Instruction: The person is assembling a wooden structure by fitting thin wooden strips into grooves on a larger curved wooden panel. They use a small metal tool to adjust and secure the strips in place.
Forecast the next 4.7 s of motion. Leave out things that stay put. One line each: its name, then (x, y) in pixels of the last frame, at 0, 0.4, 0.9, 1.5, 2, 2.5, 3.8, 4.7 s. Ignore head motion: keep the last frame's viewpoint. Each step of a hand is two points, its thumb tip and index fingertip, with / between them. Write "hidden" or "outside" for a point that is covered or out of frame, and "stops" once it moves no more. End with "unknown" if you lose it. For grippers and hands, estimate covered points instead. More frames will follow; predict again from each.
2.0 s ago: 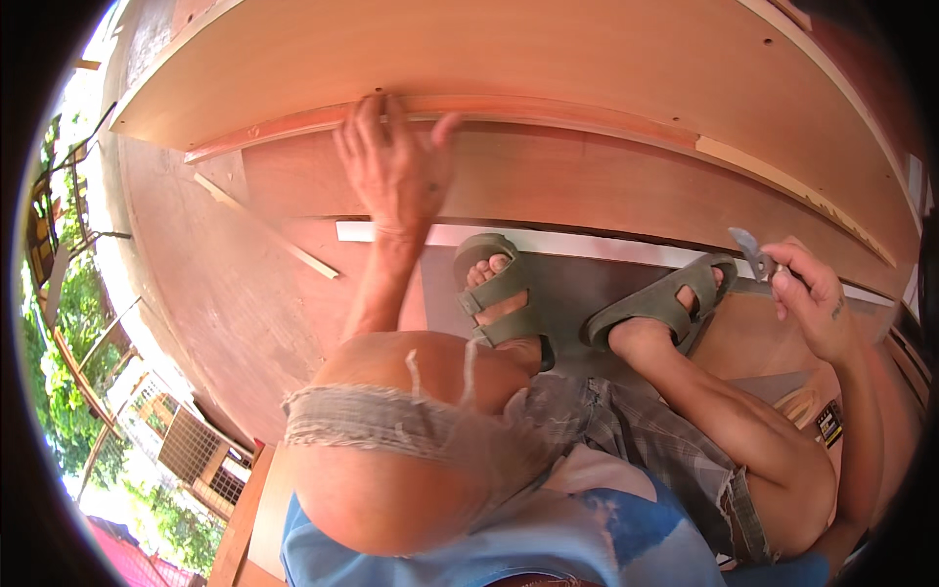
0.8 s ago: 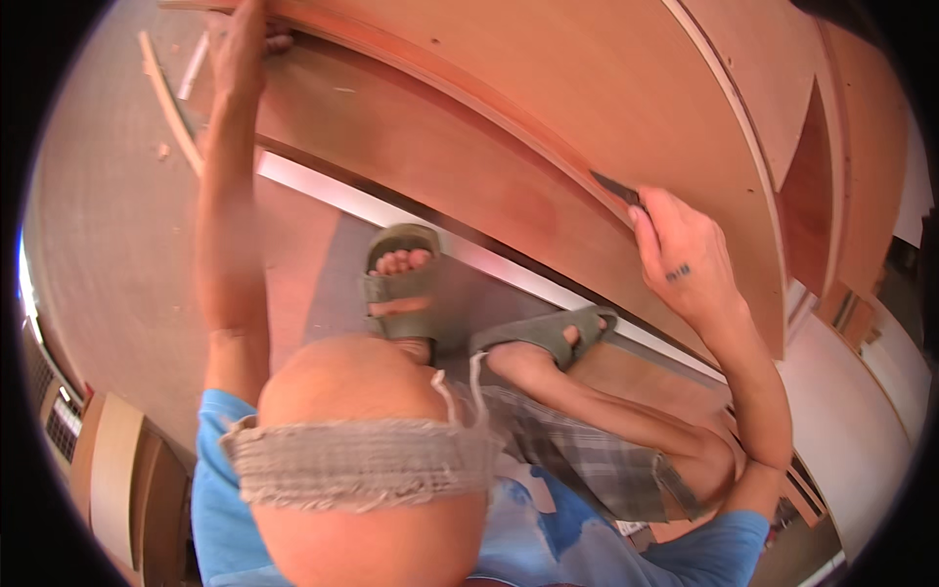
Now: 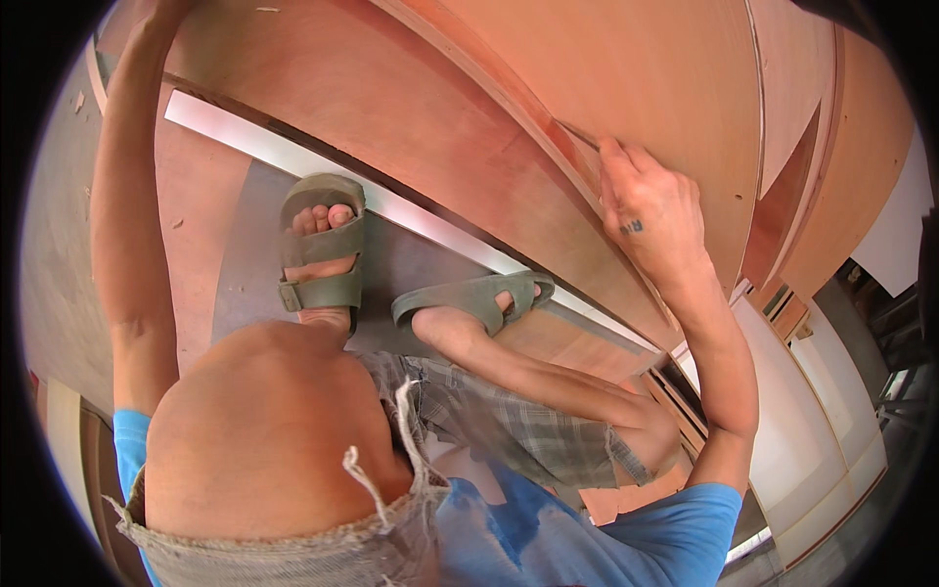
small metal knife: (584, 136) (621, 196) (583, 281) (519, 417) (525, 397) (579, 377) (570, 259) (556, 205)
right hand: (611, 174)/(605, 147) (640, 226)/(636, 201) (595, 306)/(593, 304) (528, 428)/(522, 426) (549, 405)/(536, 397) (588, 386)/(572, 372) (576, 261)/(556, 266) (560, 217)/(536, 221)

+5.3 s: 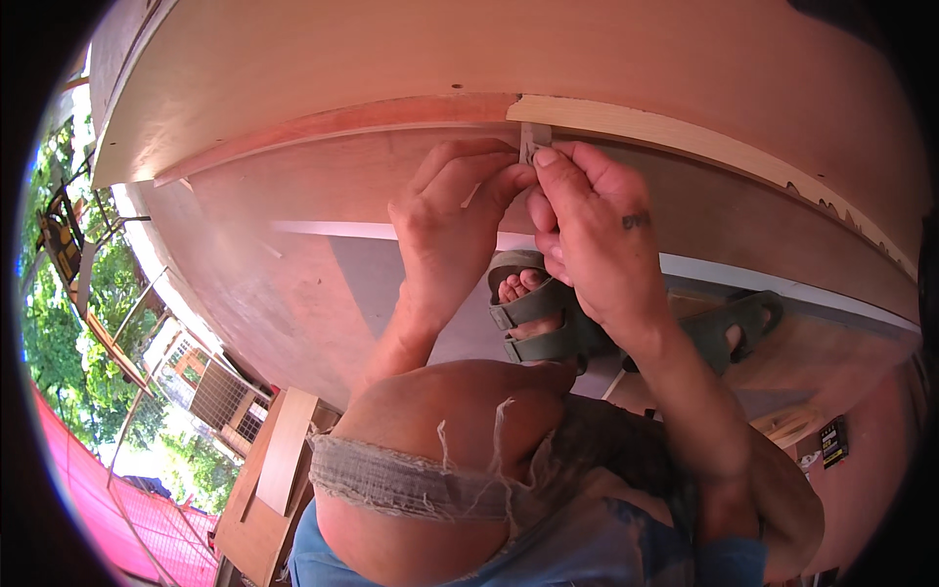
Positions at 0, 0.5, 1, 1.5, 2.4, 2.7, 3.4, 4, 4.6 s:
small metal knife: (533, 151) (550, 151) (586, 173) (586, 172) (579, 171) (598, 201) (528, 174) (597, 214) (629, 221)
left hand: (524, 173)/(509, 166) (548, 187)/(532, 180) (563, 194)/(551, 185) (567, 172)/(563, 165) (553, 172)/(550, 150) (563, 187)/(562, 166) (536, 167)/(532, 150) (598, 183)/(590, 161) (604, 173)/(604, 151)
right hand: (541, 150)/(533, 186) (569, 157)/(548, 187) (594, 170)/(570, 207) (592, 146)/(576, 178) (581, 146)/(568, 179) (583, 167)/(570, 198) (555, 133)/(543, 168) (615, 150)/(602, 182) (648, 175)/(648, 171)

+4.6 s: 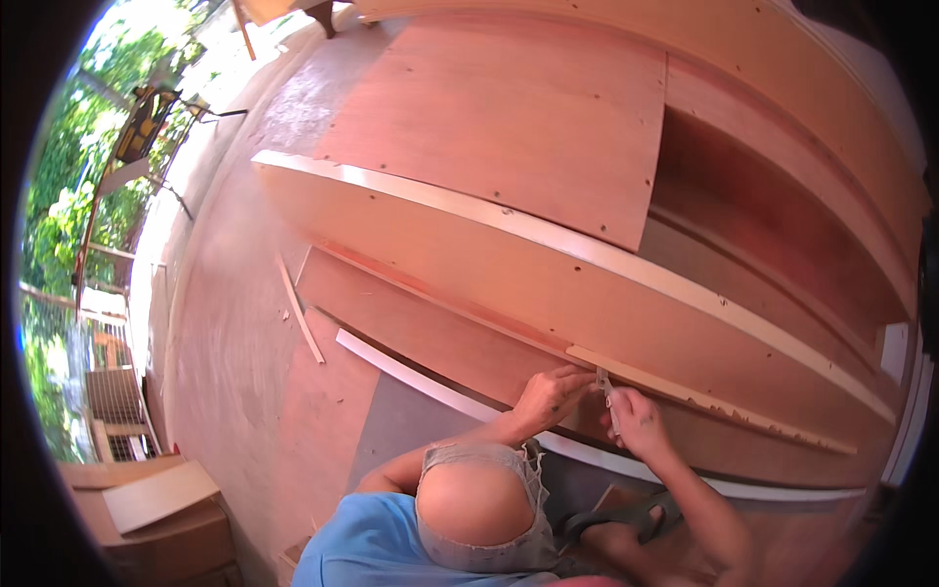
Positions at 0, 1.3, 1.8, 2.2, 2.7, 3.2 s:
small metal knife: (607, 393) hidden hidden (635, 359) stops
left hand: (589, 391)/(592, 380) (722, 273)/(722, 267) (763, 322)/(764, 317) (598, 144)/(594, 141) (632, 192)/(625, 182) (649, 191)/(644, 183)
right hand: (612, 396)/(611, 398) (709, 553)/(713, 561) (701, 578)/(703, 581) outside (750, 441)/(742, 443) (688, 457)/(688, 458)

